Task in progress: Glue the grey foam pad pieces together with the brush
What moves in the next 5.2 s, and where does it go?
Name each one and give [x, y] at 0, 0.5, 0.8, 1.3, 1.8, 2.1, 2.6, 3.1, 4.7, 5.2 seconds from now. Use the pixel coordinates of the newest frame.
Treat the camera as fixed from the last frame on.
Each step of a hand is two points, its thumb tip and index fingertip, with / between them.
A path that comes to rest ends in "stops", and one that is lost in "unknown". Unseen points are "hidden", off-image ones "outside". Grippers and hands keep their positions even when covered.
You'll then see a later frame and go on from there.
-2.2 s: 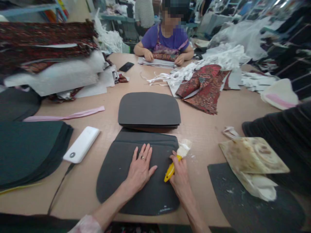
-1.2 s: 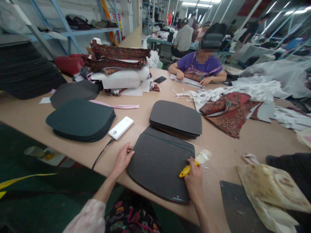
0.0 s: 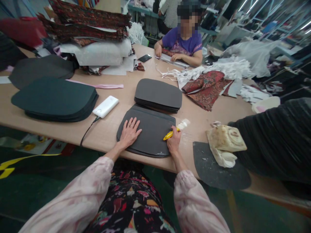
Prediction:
yellow-handled glue brush: [176, 130] [168, 132] [168, 132] [168, 131] [167, 131] [167, 130] [168, 131] [168, 131] hidden [145, 123]
dark green fabric panel: [54, 96] [54, 96] [54, 96] [54, 96] [54, 96] [54, 96] [54, 96] [54, 96] [54, 96] [59, 103]
left hand: [140, 130]/[140, 122] [131, 131]/[133, 124] [124, 122]/[124, 116] [124, 123]/[124, 117] [122, 120]/[124, 118] [123, 119]/[122, 113] [123, 120]/[121, 111] [125, 121]/[124, 113] [74, 112]/[73, 108] [63, 109]/[65, 108]
right hand: [172, 136]/[170, 128] [162, 132]/[162, 129] stops

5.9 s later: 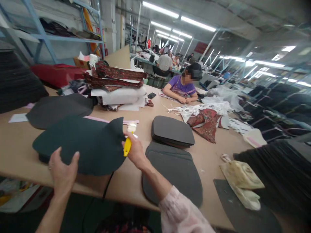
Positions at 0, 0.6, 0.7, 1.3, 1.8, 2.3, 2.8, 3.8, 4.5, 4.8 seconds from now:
yellow-handled glue brush: [130, 139] [205, 175] [204, 176] [189, 126] [163, 120] [170, 109] [175, 109] [187, 113] [197, 119] [198, 122]
dark green fabric panel: [83, 145] [169, 172] [168, 174] [169, 161] stops
left hand: [81, 149]/[65, 144] [170, 184]/[170, 176] [169, 184]/[169, 179] [177, 141]/[176, 133] [174, 142]/[172, 134] [174, 143]/[172, 133] [170, 141]/[172, 132] stops
right hand: [125, 144]/[123, 135] [198, 177]/[198, 168] [200, 179]/[198, 169] [186, 123]/[182, 122] [161, 121]/[159, 122] [167, 108]/[167, 110] [173, 109]/[171, 110] [184, 113]/[183, 114] [194, 118]/[193, 118] [197, 120]/[194, 121]

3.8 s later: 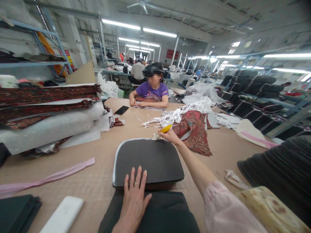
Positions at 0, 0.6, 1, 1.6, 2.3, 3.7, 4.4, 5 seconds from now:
yellow-handled glue brush: [163, 131] [179, 137] [182, 140] [200, 176] [131, 187] [213, 180] [228, 186] outside
grey foam pad: [147, 161] [147, 161] [147, 161] [147, 161] [147, 161] [149, 158] [156, 171] [210, 159]
left hand: [144, 191]/[147, 172] [144, 189]/[146, 172] [145, 189]/[146, 172] [148, 189]/[147, 171] [117, 168]/[121, 159] [117, 172]/[121, 169] [94, 206]/[106, 161] outside
right hand: [159, 133]/[159, 133] [175, 136]/[173, 137] [179, 139]/[176, 139] [194, 173]/[191, 173] [121, 190]/[121, 186] [199, 182]/[200, 175] [210, 195]/[211, 175] outside

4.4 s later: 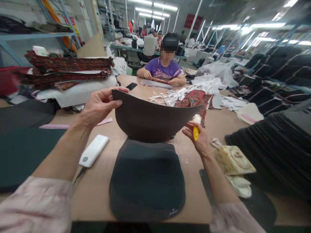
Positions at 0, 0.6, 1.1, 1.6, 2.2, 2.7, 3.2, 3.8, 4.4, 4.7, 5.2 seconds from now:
yellow-handled glue brush: [196, 127] [241, 166] [249, 187] [197, 174] [186, 170] [185, 169] [184, 167] [183, 167] [177, 173] stops
grey foam pad: [153, 118] [195, 121] [194, 127] [150, 163] [146, 166] [147, 166] [147, 166] [147, 166] [146, 170] [144, 170] [143, 171]
dark green fabric panel: [147, 172] [147, 172] [151, 165] hidden hidden hidden hidden hidden hidden hidden hidden
left hand: [124, 103]/[127, 92] [128, 149]/[128, 139] [143, 175]/[146, 167] [121, 171]/[116, 148] [122, 175]/[109, 155] [123, 174]/[110, 155] [125, 174]/[113, 155] [124, 174]/[113, 155] [120, 175]/[107, 156] [119, 175]/[104, 157] [118, 176]/[103, 159]
right hand: [184, 131]/[189, 123] [221, 157]/[225, 149] [217, 175]/[225, 164] [180, 176]/[186, 166] [176, 173]/[181, 160] [176, 173]/[180, 159] [177, 173]/[179, 158] [178, 174]/[179, 159] [167, 179]/[170, 172] [166, 180]/[170, 174] [166, 181]/[170, 174]

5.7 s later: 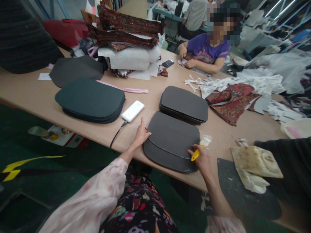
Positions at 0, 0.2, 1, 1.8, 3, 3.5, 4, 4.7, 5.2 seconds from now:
yellow-handled glue brush: [200, 148] [200, 148] [193, 142] [206, 152] [166, 128] [215, 160] [211, 158] [212, 162] [189, 165]
grey foam pad: [173, 136] [173, 135] [174, 142] stops
left hand: [151, 134]/[143, 117] [150, 133]/[147, 117] [178, 137]/[182, 128] [178, 140]/[180, 131] [157, 127]/[161, 120] [153, 130]/[150, 122] [154, 131]/[146, 121] [149, 133]/[145, 121] [155, 157]/[164, 142]
right hand: [189, 150]/[192, 147] [189, 149]/[192, 147] [186, 144]/[187, 140] [197, 148]/[197, 145] [161, 129]/[159, 126] [206, 157]/[209, 156] [199, 152]/[207, 149] [200, 158]/[204, 155] [179, 170]/[183, 157]

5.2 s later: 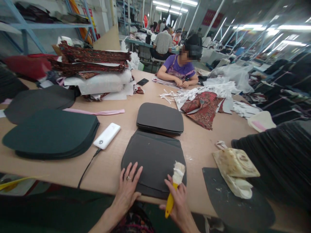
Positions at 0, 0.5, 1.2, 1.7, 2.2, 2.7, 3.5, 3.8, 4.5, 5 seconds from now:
yellow-handled glue brush: [174, 189] [178, 176] hidden hidden [85, 122] [183, 150] [200, 134] [155, 106] [146, 105] [155, 94]
grey foam pad: [154, 163] [154, 156] [158, 157] [158, 157] [158, 157] hidden hidden hidden hidden hidden
dark green fabric panel: [51, 131] [51, 131] [51, 131] [54, 134] [48, 136] [152, 153] [158, 159] stops
stack of layered grey foam pads: [153, 190] [153, 181] [149, 174] [149, 174] [149, 174] [149, 174] hidden hidden hidden hidden
left hand: [136, 188]/[142, 168] [138, 176]/[142, 158] [81, 144]/[70, 135] [57, 146]/[59, 147] [62, 151]/[58, 143] [131, 172]/[137, 168] [159, 139]/[159, 129] [156, 129]/[159, 123] stops
right hand: [165, 198]/[166, 180] [171, 185]/[171, 172] unknown

